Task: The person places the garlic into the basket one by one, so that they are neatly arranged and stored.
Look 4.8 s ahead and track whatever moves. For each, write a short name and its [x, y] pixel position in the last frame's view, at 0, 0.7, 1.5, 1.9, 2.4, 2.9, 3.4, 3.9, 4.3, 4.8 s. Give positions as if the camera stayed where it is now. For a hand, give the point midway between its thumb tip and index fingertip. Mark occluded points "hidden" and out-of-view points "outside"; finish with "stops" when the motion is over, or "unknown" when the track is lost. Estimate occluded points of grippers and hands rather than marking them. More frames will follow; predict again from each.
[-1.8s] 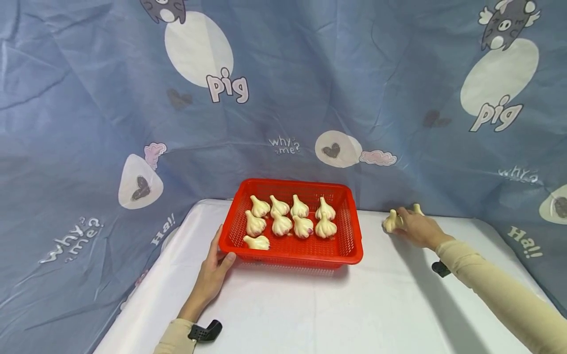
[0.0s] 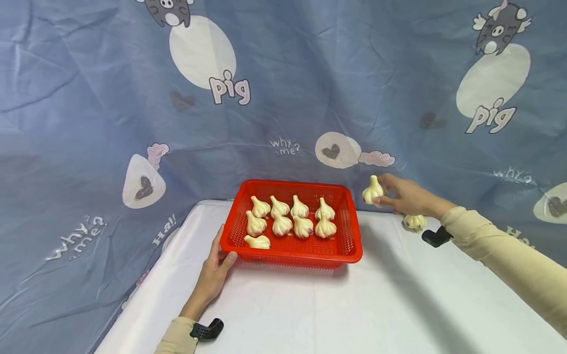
white garlic bulb: [373, 192] [332, 198] [296, 222] [291, 233] [287, 241] stops
right hand: [368, 193] [328, 199] [292, 222] [288, 233] [282, 242] [284, 246] [282, 245] [282, 244] [291, 234] [355, 215]

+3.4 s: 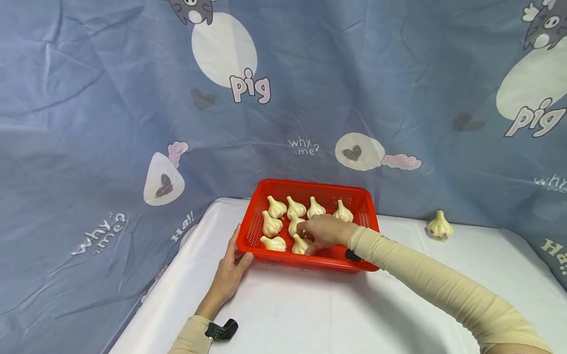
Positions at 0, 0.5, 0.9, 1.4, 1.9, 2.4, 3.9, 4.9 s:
right hand: [299, 248] [299, 247] [309, 237] [377, 221] [433, 218] [440, 225] [431, 226] [428, 219]

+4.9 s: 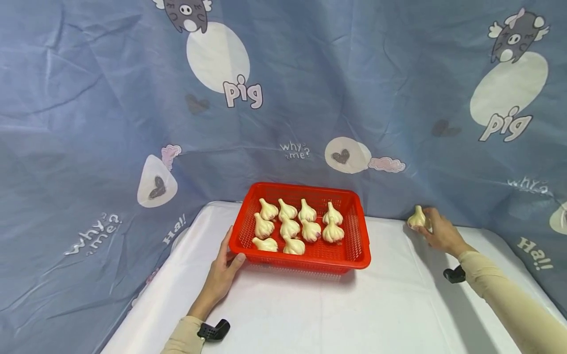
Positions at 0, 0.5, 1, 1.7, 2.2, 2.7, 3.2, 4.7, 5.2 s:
white garlic bulb: [417, 220] [404, 209] [384, 199] [354, 202] [341, 212] [329, 231] [324, 243] [320, 249] [320, 250]
right hand: [413, 219] [398, 210] [379, 201] [349, 204] [335, 214] [323, 231] [318, 246] [319, 251] [319, 251]

